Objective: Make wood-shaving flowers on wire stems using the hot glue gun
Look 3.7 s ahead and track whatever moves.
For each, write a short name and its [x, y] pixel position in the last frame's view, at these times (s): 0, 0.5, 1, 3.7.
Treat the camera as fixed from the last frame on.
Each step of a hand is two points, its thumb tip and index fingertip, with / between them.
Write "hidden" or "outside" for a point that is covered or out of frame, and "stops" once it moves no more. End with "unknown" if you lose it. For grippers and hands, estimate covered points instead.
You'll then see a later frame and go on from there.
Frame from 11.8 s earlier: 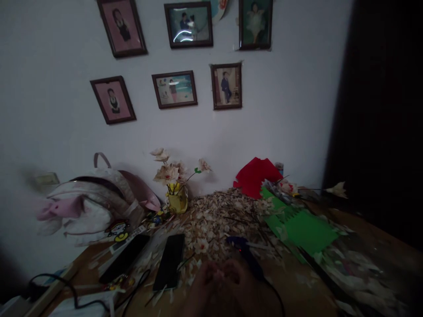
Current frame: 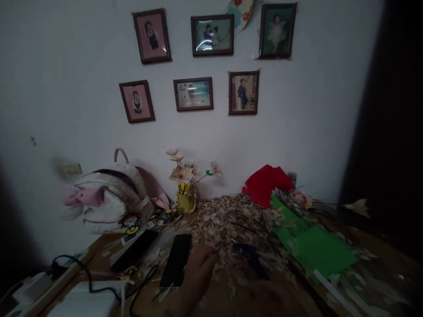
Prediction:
wood-shaving flower on wire stem: hidden [208, 247] [208, 247] [200, 253]
left hand: [215, 256]/[217, 256] [230, 279]/[235, 277] [202, 253]/[203, 250] [198, 255]/[204, 254]

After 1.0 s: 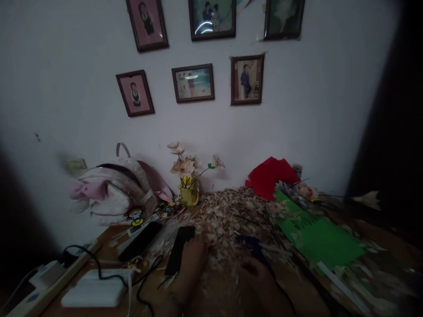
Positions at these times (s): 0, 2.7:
wood-shaving flower on wire stem: [211, 238] [203, 244]

